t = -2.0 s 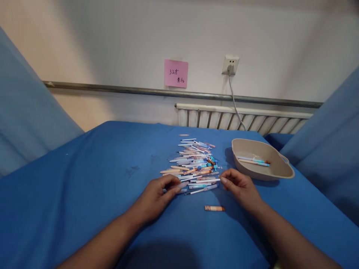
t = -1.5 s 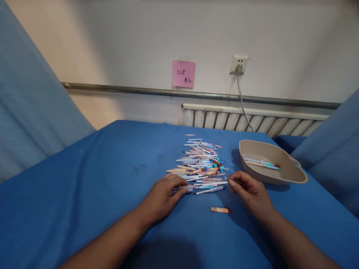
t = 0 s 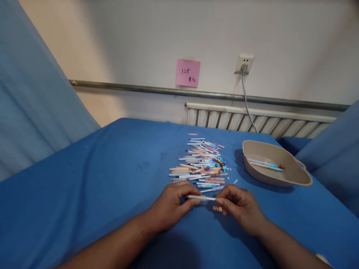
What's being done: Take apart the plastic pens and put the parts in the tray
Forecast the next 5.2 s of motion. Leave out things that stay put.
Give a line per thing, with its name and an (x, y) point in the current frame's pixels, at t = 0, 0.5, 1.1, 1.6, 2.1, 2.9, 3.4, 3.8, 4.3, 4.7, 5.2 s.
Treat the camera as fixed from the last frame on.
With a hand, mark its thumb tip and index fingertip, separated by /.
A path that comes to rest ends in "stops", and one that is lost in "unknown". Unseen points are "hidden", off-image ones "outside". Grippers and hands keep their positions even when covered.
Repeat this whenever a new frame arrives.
translucent pen barrel: (195, 197) (202, 203) (198, 195) (200, 197) (195, 197) (199, 204) (199, 205) (200, 205) (200, 203) (199, 197) (201, 200)
white pen refill: (207, 199) (211, 198) (204, 190) (207, 192) (206, 195) hidden hidden hidden hidden hidden hidden
orange pen top: (220, 209) (220, 209) (220, 201) (226, 187) (223, 193) (219, 203) (220, 207) (216, 206) (219, 205) (214, 200) (219, 204)
left hand: (201, 201)/(203, 201) (203, 208)/(206, 209) (200, 199)/(203, 201) (201, 202)/(204, 203) (200, 202)/(203, 200) (205, 209)/(207, 210) (206, 210)/(209, 211) (206, 210)/(208, 210) (207, 208)/(208, 210) (205, 201)/(202, 205) (209, 208)/(205, 209)
right hand: (216, 199)/(220, 207) (223, 189)/(218, 189) (219, 201)/(222, 205) (225, 185)/(226, 190) (220, 192)/(220, 196) (215, 207)/(214, 208) (211, 210)/(213, 206) (213, 207)/(215, 213) (213, 206)/(215, 212) (214, 202)/(217, 209) (213, 205)/(215, 211)

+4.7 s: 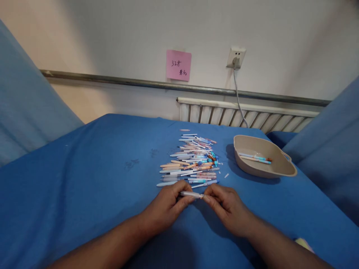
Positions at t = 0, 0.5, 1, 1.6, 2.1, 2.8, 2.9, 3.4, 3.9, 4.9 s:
translucent pen barrel: (190, 194) (191, 198) (192, 197) (193, 199) (190, 201) (190, 195) (189, 195) (188, 198) (191, 203) (192, 205)
orange pen top: (204, 197) (210, 200) (210, 199) (209, 202) (207, 205) (205, 202) (204, 201) (203, 204) (202, 208) (202, 209)
left hand: (195, 198)/(193, 202) (199, 206)/(195, 206) (194, 200)/(195, 198) (192, 205)/(196, 206) (191, 202)/(196, 205) (192, 202)/(195, 186) (191, 201)/(193, 186) (195, 203)/(196, 193) (190, 208)/(195, 208) (194, 209)/(194, 216)
right hand: (205, 199)/(207, 206) (204, 202)/(206, 208) (205, 201)/(202, 204) (203, 206)/(200, 206) (202, 210)/(199, 209) (203, 206)/(198, 207) (204, 206)/(199, 209) (203, 209)/(203, 215) (203, 214)/(205, 222) (203, 214)/(205, 220)

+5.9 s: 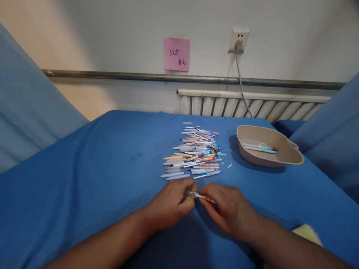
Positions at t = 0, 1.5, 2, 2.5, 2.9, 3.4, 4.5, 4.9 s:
translucent pen barrel: (193, 194) (187, 187) (189, 188) (191, 189) (191, 189) (191, 191) (195, 188) (195, 186)
orange pen top: (206, 198) (207, 188) (210, 190) (202, 191) (203, 191) (202, 192) (213, 187) (214, 186)
left hand: (192, 198)/(193, 202) (189, 190)/(191, 190) (193, 192)/(195, 191) (195, 193)/(196, 194) (194, 193)/(196, 194) (197, 195)/(197, 196) (198, 190)/(200, 193) (198, 189)/(202, 189)
right hand: (204, 203)/(200, 201) (207, 188)/(211, 195) (206, 193)/(208, 194) (204, 189)/(207, 197) (206, 189)/(210, 202) (204, 191)/(208, 204) (205, 189)/(209, 196) (206, 188)/(208, 193)

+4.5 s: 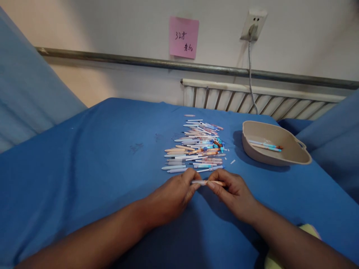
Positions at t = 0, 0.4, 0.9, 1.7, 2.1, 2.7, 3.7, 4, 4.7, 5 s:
translucent pen barrel: (197, 182) (197, 179) (185, 167) (186, 166) (189, 173) (201, 179) (198, 178) (200, 182) (200, 180) (200, 175)
white pen refill: hidden hidden (198, 168) (199, 166) (202, 174) hidden hidden hidden hidden (221, 182)
orange pen top: (215, 182) (217, 181) (223, 171) (216, 175) (218, 184) stops
left hand: (200, 184)/(202, 187) (201, 183)/(204, 183) (188, 169)/(190, 170) (188, 170)/(188, 167) (195, 178)/(196, 176) (198, 181)/(200, 178) (203, 184)/(197, 174) (197, 180)/(199, 181) (199, 178)/(202, 181) (199, 178)/(197, 174)
right hand: (208, 184)/(211, 191) (209, 182)/(210, 187) (216, 172)/(218, 175) (212, 176)/(213, 176) (216, 178)/(211, 168) (208, 185)/(207, 191) (204, 187)/(210, 200) (204, 188)/(208, 201) (204, 188)/(208, 195) (210, 181)/(211, 183)

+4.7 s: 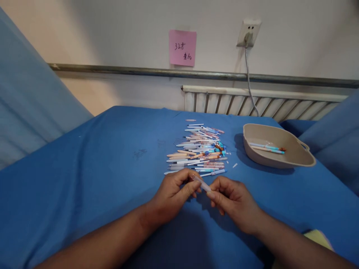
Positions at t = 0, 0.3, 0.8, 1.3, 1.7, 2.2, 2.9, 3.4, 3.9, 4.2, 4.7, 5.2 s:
translucent pen barrel: (203, 185) (202, 179) (207, 182) (209, 186) (209, 184) (208, 183) (193, 173) (182, 160) (187, 163) (195, 173) (200, 179) (196, 187)
white pen refill: hidden (223, 186) (221, 176) (220, 177) (218, 177) (217, 177) (199, 167) (186, 154) (190, 156) (200, 166) (206, 174) hidden
blue pen top: hidden hidden hidden hidden hidden hidden (219, 169) (219, 171) (219, 177) (230, 171) (225, 168) (217, 181)
left hand: (201, 183)/(204, 186) (201, 182)/(199, 179) (209, 189)/(200, 183) (209, 188)/(208, 190) (208, 187)/(207, 187) (207, 187)/(207, 187) (200, 173)/(200, 176) (187, 158)/(189, 159) (192, 162)/(193, 163) (201, 169)/(201, 173) (206, 180)/(207, 180) (206, 189)/(210, 183)
right hand: (206, 193)/(211, 199) (212, 185)/(213, 187) (218, 179)/(215, 176) (224, 171)/(226, 178) (223, 172)/(221, 176) (226, 169)/(225, 172) (232, 158)/(227, 159) (223, 174)/(218, 170) (224, 178)/(222, 179) (229, 166)/(230, 171) (224, 165)/(224, 169) (213, 182)/(214, 182)

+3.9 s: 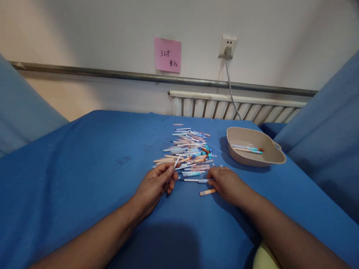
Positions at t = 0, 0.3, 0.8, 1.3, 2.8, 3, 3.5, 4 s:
translucent pen barrel: (173, 170) (182, 179) (186, 185) (183, 193) (187, 198) (185, 195) (184, 194) (184, 192)
white pen refill: (176, 162) (186, 172) (193, 180) hidden hidden hidden hidden hidden
blue pen top: (206, 181) (215, 174) (210, 172) (203, 185) (199, 196) (205, 188) (207, 185) (207, 185)
left hand: (178, 168)/(179, 170) (187, 175)/(188, 179) (192, 186)/(194, 185) (192, 194)/(196, 188) (192, 203)/(198, 194) (193, 199)/(196, 191) (189, 198)/(195, 190) (189, 195)/(190, 195)
right hand: (210, 181)/(209, 183) (214, 170)/(215, 175) (208, 169)/(209, 173) (198, 187)/(199, 187) (197, 189)/(205, 208) (198, 193)/(199, 190) (200, 185)/(204, 191) (200, 185)/(203, 191)

